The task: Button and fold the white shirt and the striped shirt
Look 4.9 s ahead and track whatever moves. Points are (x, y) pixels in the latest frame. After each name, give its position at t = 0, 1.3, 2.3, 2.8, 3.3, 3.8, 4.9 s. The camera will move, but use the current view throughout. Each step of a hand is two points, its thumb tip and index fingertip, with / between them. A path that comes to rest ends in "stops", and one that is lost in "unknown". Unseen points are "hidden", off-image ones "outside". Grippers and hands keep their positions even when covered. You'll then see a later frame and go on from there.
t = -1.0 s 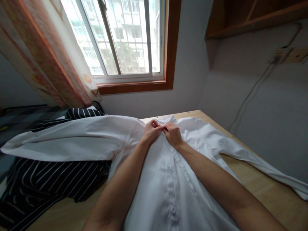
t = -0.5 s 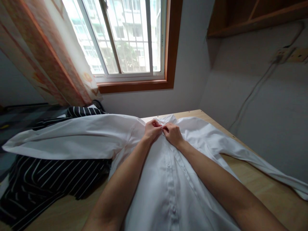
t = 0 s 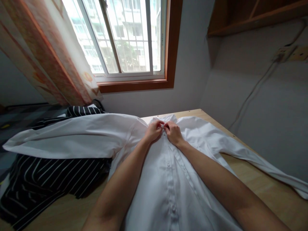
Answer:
left hand: (161, 129)/(165, 125) (156, 127)/(154, 123) (152, 126)/(152, 120) (148, 124)/(149, 123) (146, 122)/(146, 122) (150, 119)/(154, 112) (153, 126)/(155, 118)
right hand: (165, 127)/(163, 128) (173, 126)/(176, 123) (154, 121)/(153, 120) (154, 114)/(155, 119) (156, 111)/(160, 117) (162, 117)/(161, 117) (165, 120)/(166, 114)

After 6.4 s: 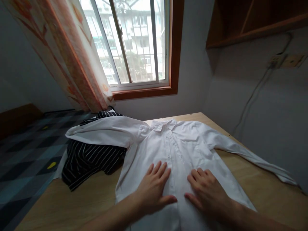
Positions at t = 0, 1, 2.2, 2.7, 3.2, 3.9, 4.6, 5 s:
left hand: (176, 200)/(172, 168) (163, 145)/(164, 143) (165, 135)/(165, 137) (165, 135)/(166, 135) (165, 135)/(167, 135) (165, 135)/(166, 132) (165, 137)/(165, 131) (165, 135)/(163, 130)
right hand: (186, 193)/(188, 186) (168, 141)/(170, 138) (169, 135)/(169, 136) (171, 135)/(167, 135) (167, 135)/(167, 136) (168, 134)/(168, 135) (172, 133)/(173, 129) (170, 133)/(174, 128)

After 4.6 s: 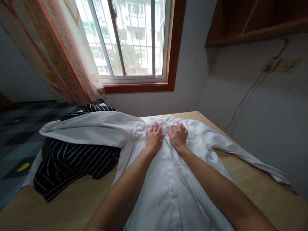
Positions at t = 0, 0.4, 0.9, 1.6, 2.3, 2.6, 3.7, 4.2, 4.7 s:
white button-up shirt: (171, 158) (170, 156) (169, 152) (175, 163) (176, 164) (174, 165) (168, 152) stops
left hand: (162, 135)/(163, 129) (162, 133)/(160, 127) (160, 129)/(159, 124) (167, 213)/(171, 183) outside outside (147, 117)/(156, 113) (150, 124)/(151, 118) (150, 118)/(150, 117)
right hand: (169, 132)/(171, 127) (167, 131)/(171, 126) (170, 143)/(168, 135) outside (232, 209)/(221, 188) outside/(231, 210) (173, 117)/(165, 111) (174, 123)/(171, 121) (172, 120)/(168, 118)

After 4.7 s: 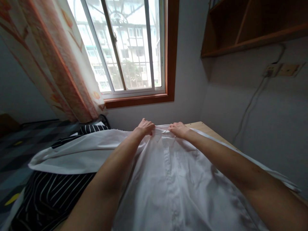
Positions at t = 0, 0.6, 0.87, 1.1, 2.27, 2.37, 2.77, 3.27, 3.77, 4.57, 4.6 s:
white button-up shirt: (170, 175) (169, 173) (170, 173) (170, 173) (169, 173) (169, 172) (168, 173) (167, 173) (172, 173) (174, 186) (175, 186)
left hand: (151, 134)/(151, 132) (156, 125)/(155, 126) (158, 128)/(156, 130) (152, 130)/(154, 130) unknown
right hand: (175, 135)/(170, 132) (167, 128)/(168, 128) (166, 125)/(168, 127) (168, 125)/(169, 127) (169, 131)/(170, 131) (169, 130)/(171, 129) (162, 138)/(166, 129) (162, 134)/(169, 128) (172, 158)/(171, 146) (177, 166)/(178, 153) (177, 165)/(178, 154)

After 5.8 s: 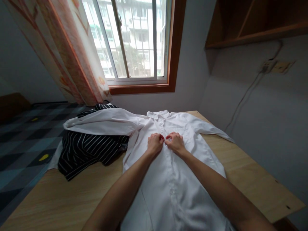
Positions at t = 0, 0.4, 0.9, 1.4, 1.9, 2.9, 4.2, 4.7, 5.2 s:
left hand: (163, 139)/(164, 140) (162, 138)/(163, 138) (162, 138)/(163, 140) (162, 138)/(163, 138) (162, 139)/(163, 140) (164, 137)/(163, 137) (162, 140)/(160, 137) (160, 139)/(161, 134) (158, 135)/(157, 132)
right hand: (166, 140)/(166, 139) (163, 140)/(166, 138) (167, 136)/(166, 136) (166, 136)/(165, 137) (165, 137)/(163, 139) (165, 139)/(163, 140) (166, 137)/(165, 139) (171, 141)/(171, 134) (174, 136)/(173, 132)

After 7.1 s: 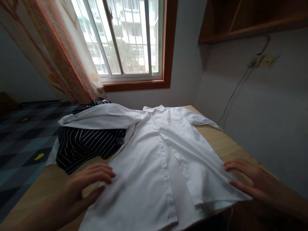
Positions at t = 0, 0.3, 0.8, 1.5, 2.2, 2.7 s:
left hand: (116, 180)/(119, 179) (160, 150)/(160, 146) (162, 147)/(161, 148) (159, 146)/(159, 148) (160, 146)/(159, 150) (161, 146)/(161, 146)
right hand: (228, 180)/(222, 172) (170, 151)/(173, 147) (166, 146)/(166, 149) (163, 145)/(163, 148) (165, 144)/(162, 147) (161, 147)/(161, 148)

